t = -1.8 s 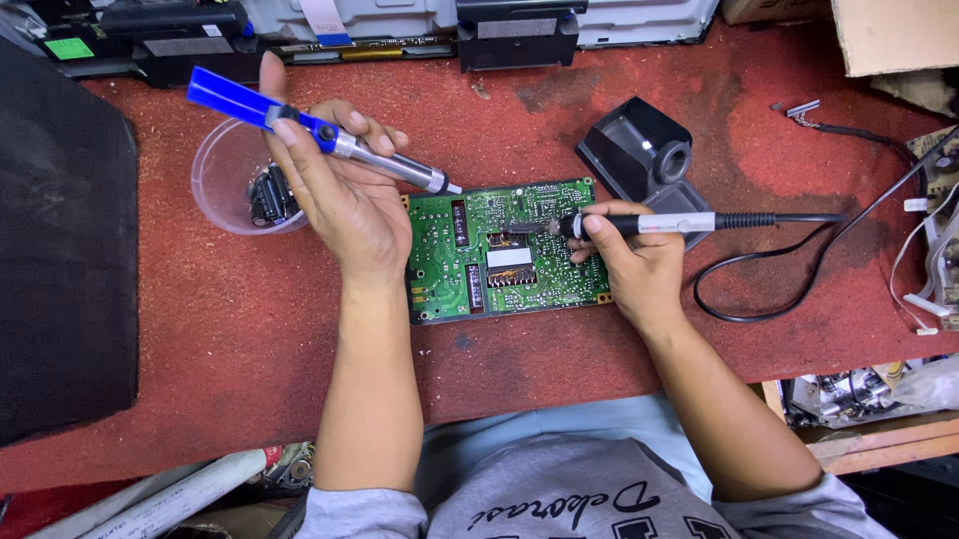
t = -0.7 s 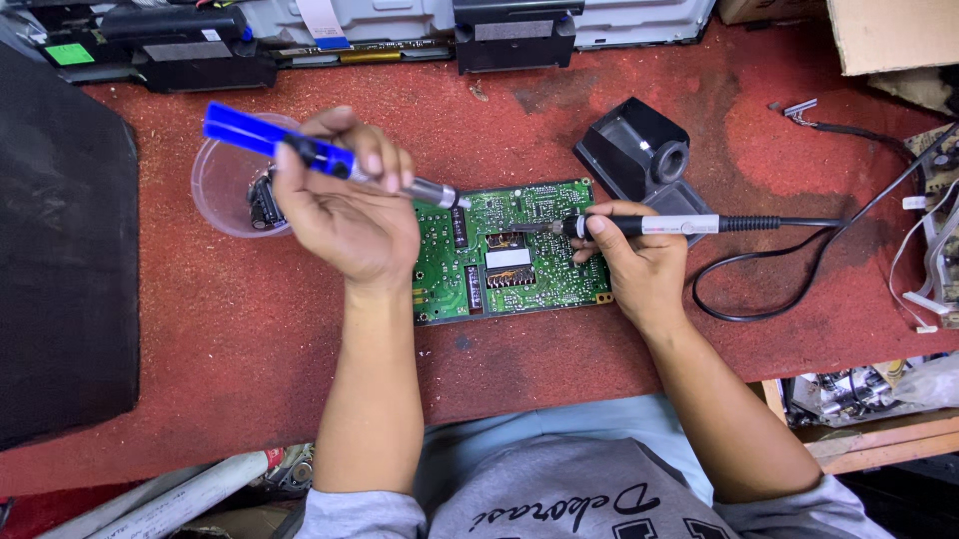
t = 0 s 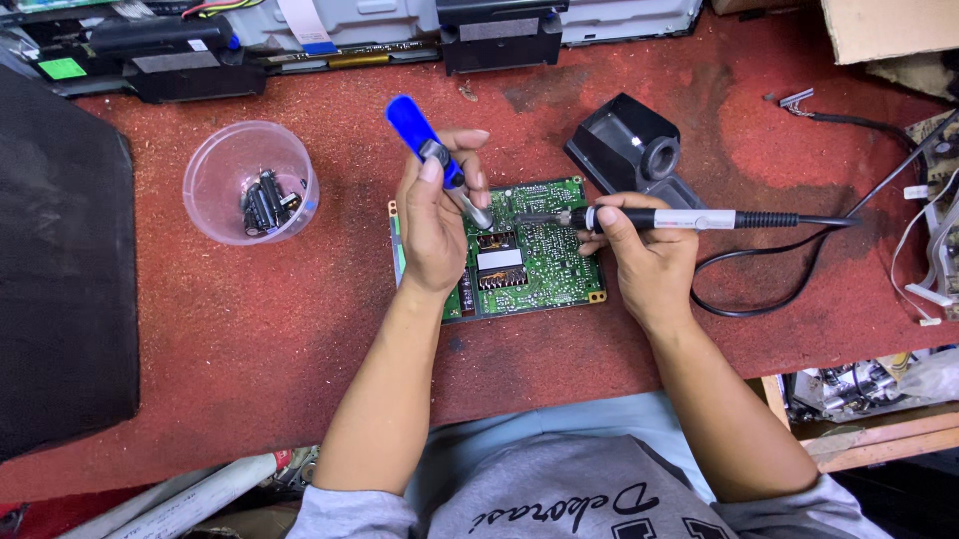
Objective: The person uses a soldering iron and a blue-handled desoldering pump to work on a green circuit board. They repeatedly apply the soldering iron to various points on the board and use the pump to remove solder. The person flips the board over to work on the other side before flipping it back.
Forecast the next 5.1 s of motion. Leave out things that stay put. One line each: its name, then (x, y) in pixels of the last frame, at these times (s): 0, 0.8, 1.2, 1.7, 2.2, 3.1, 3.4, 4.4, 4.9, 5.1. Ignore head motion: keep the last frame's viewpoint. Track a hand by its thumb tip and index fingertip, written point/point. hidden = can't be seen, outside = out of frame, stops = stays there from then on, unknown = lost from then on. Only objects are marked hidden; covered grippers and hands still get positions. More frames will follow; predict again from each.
blue and silver desoldering pump: (448, 171) (464, 162) (404, 159) (388, 156) (373, 201) (255, 192) (264, 194) (262, 143) (357, 185) (397, 180)
soldering iron: (656, 219) (659, 215) (631, 218) (632, 221) (632, 221) (632, 221) (632, 221) (633, 220) (644, 217) (660, 213)
left hand: (430, 165)/(478, 137) (486, 163)/(495, 141) (423, 152)/(401, 94) (402, 148)/(381, 90) (287, 220)/(416, 201) (153, 204)/(159, 95) (193, 169)/(169, 91) (229, 137)/(201, 88) (287, 172)/(388, 179) (356, 156)/(430, 161)
right hand: (598, 207)/(599, 199) (605, 204)/(605, 196) (579, 215)/(580, 207) (581, 218)/(581, 209) (578, 218)/(578, 207) (581, 217)/(582, 210) (582, 219)/(581, 209) (582, 216)/(582, 211) (593, 208)/(592, 202) (609, 201)/(606, 194)

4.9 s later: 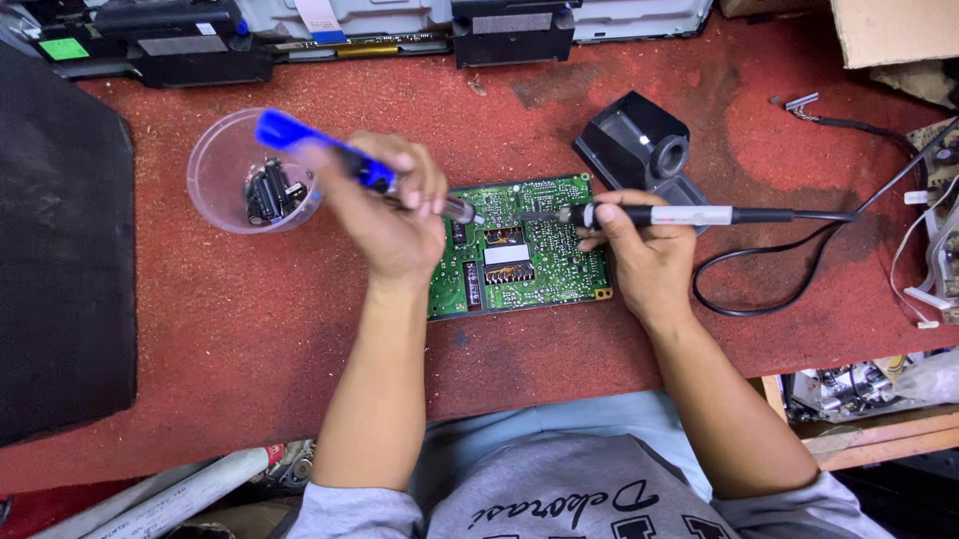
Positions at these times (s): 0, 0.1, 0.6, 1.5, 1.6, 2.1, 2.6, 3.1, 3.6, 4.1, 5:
blue and silver desoldering pump: (375, 174) (414, 170) (463, 160) (318, 142) (337, 139) (366, 188) (344, 224) (408, 343) (419, 357) (415, 348) (389, 262)
soldering iron: (653, 216) (670, 212) (683, 212) (660, 214) (667, 216) (691, 233) (743, 233) (767, 279) (723, 292) (745, 278) (788, 204)
green and tan circuit board: (505, 247) (505, 247) (505, 247) (505, 247) (505, 247) (505, 236) (523, 220) (536, 264) (535, 270) (538, 266) (541, 242)
left hand: (304, 157)/(406, 168) (373, 144)/(447, 151) (496, 158)/(502, 139) (344, 109)/(338, 91) (376, 114)/(368, 99) (393, 210)/(387, 203) (390, 218)/(383, 202) (416, 344)/(420, 329) (425, 353)/(435, 344) (430, 337)/(433, 335) (416, 254)/(411, 255)
right hand: (603, 206)/(602, 199) (620, 198)/(616, 192) (630, 197)/(627, 191) (609, 206)/(608, 198) (617, 203)/(615, 196) (651, 214)/(635, 208) (760, 224)/(714, 203) (792, 263)/(744, 244) (732, 276)/(697, 263) (762, 258)/(717, 248) (818, 184)/(765, 169)

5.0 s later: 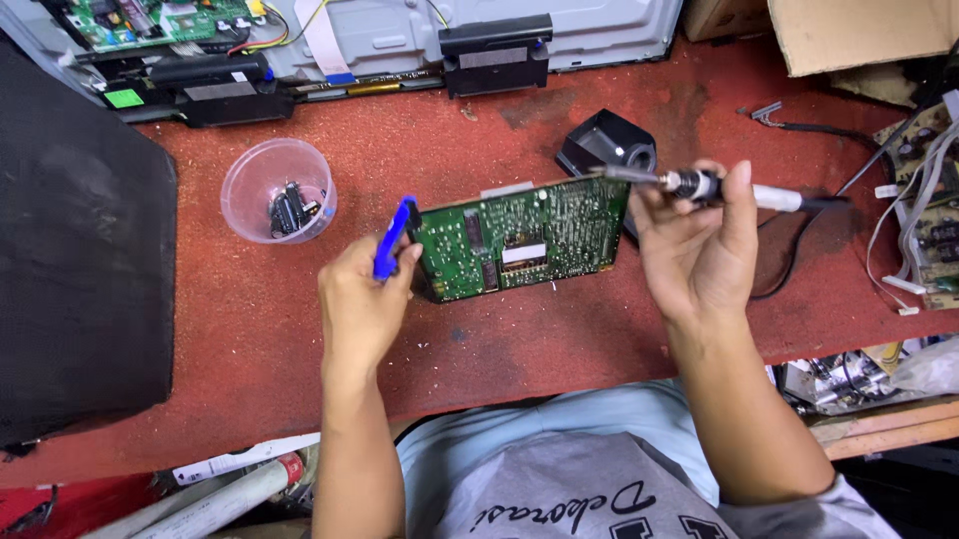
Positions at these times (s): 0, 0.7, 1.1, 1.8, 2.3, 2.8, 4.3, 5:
blue and silver desoldering pump: (387, 258) (412, 299) (366, 284) (338, 196) (358, 257) (382, 290) (405, 272) (400, 238)
soldering iron: (727, 190) (670, 220) (755, 190) (679, 117) (684, 170) (670, 220) (714, 208) (695, 185)
green and tan circuit board: (518, 237) (506, 246) (510, 246) (487, 191) (490, 208) (484, 235) (492, 218) (479, 199)
left hand: (410, 250)/(406, 252) (433, 329)/(418, 262) (419, 285)/(387, 303) (386, 188)/(370, 194) (398, 246)/(373, 271) (399, 302)/(387, 288) (409, 268)/(417, 254) (407, 232)/(413, 212)
right hand: (749, 171)/(705, 162) (653, 210)/(625, 210) (771, 165)/(718, 180) (693, 87)/(655, 106) (703, 149)/(660, 148) (653, 206)/(635, 204) (735, 186)/(678, 190) (713, 163)/(661, 168)

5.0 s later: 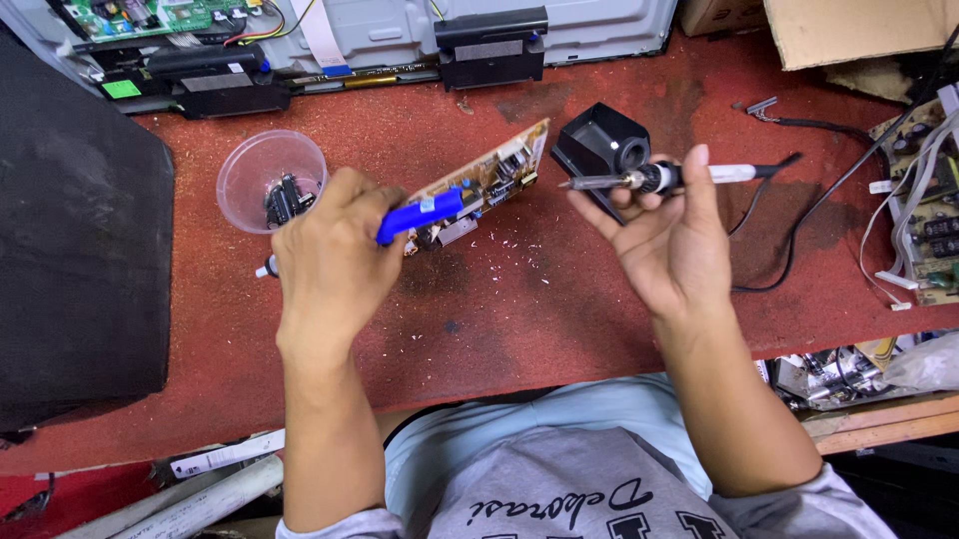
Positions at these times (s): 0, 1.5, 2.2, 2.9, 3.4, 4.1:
blue and silver desoldering pump: (393, 226) (435, 326) (378, 234) (415, 231) (366, 252) (359, 365)
soldering iron: (686, 175) (675, 234) (678, 235) (675, 235) (677, 235) (692, 243)
green and tan circuit board: (472, 189) (476, 239) (485, 235) stops
left hand: (400, 220)/(406, 200) (435, 318)/(444, 311) (262, 223)/(382, 254) (376, 201)/(384, 139) (321, 232)/(324, 173) (318, 384)/(380, 336)
right hand: (704, 153)/(653, 158) (661, 217)/(632, 224) (644, 226)/(631, 233) (639, 227)/(625, 230) (641, 227)/(627, 230) (661, 231)/(645, 232)

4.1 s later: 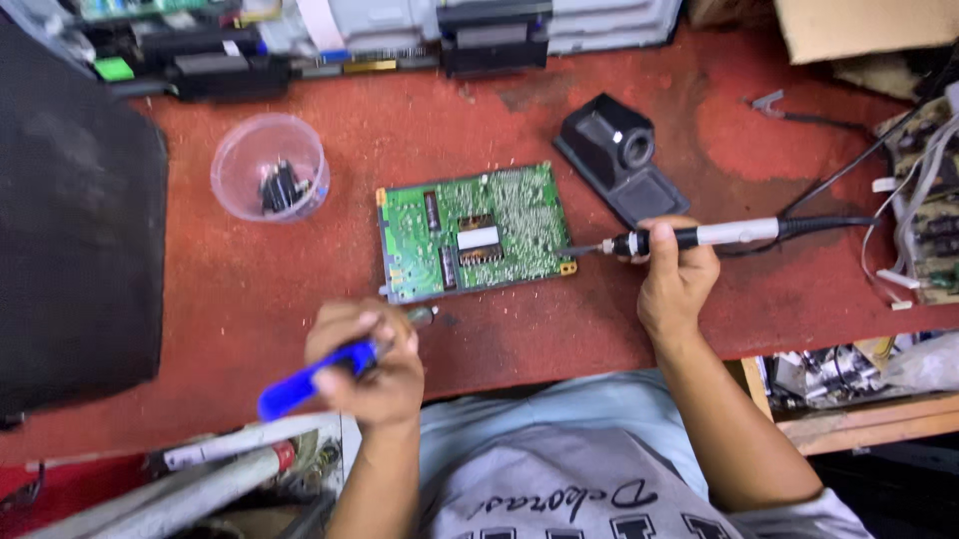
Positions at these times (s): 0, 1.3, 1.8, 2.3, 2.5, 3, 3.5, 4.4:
blue and silver desoldering pump: (354, 358) (428, 205) (446, 208) (453, 209) stops
soldering iron: (692, 237) (672, 234) stops
left hand: (311, 377)/(375, 328) (381, 179)/(445, 169) (409, 180)/(468, 175) (417, 183)/(476, 177) (420, 183)/(479, 178) (422, 186)/(483, 180) (412, 182)/(474, 176) (415, 181)/(477, 176)
right hand: (661, 224)/(644, 225) (637, 224)/(627, 226) stops

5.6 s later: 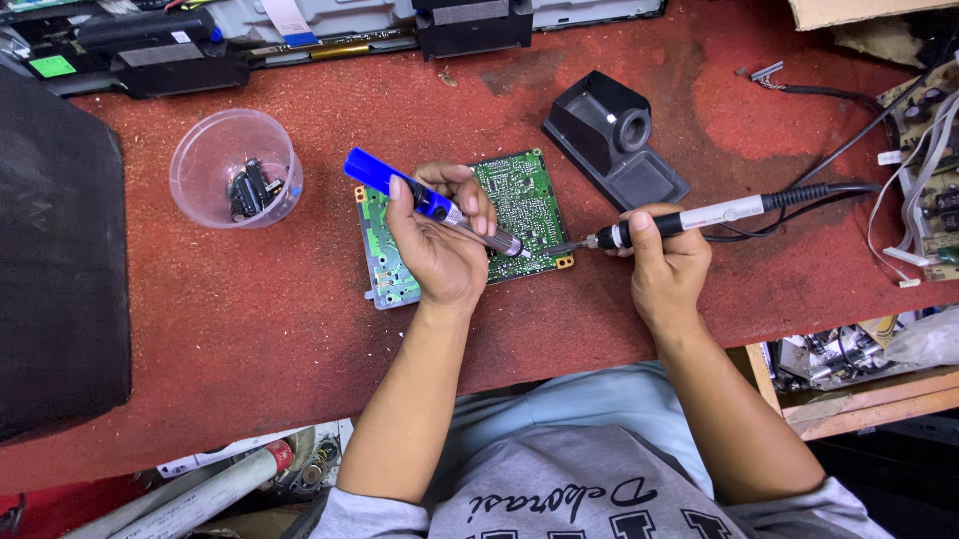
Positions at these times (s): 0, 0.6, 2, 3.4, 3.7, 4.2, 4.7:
blue and silver desoldering pump: (439, 207) (436, 207) (397, 204) (284, 267) (332, 258) (350, 253) (355, 254)
soldering iron: (677, 222) (678, 222) (677, 215) (688, 259) (623, 284) stops
left hand: (392, 183)/(461, 173) (388, 184)/(458, 173) (347, 181)/(408, 162) (224, 270)/(248, 220) (283, 250)/(320, 210) (308, 245)/(346, 206) (312, 243)/(350, 207)
right hand: (638, 214)/(629, 219) (637, 213)/(625, 218) (638, 207)/(622, 212) (658, 242)/(642, 246) (579, 274)/(575, 267) stops

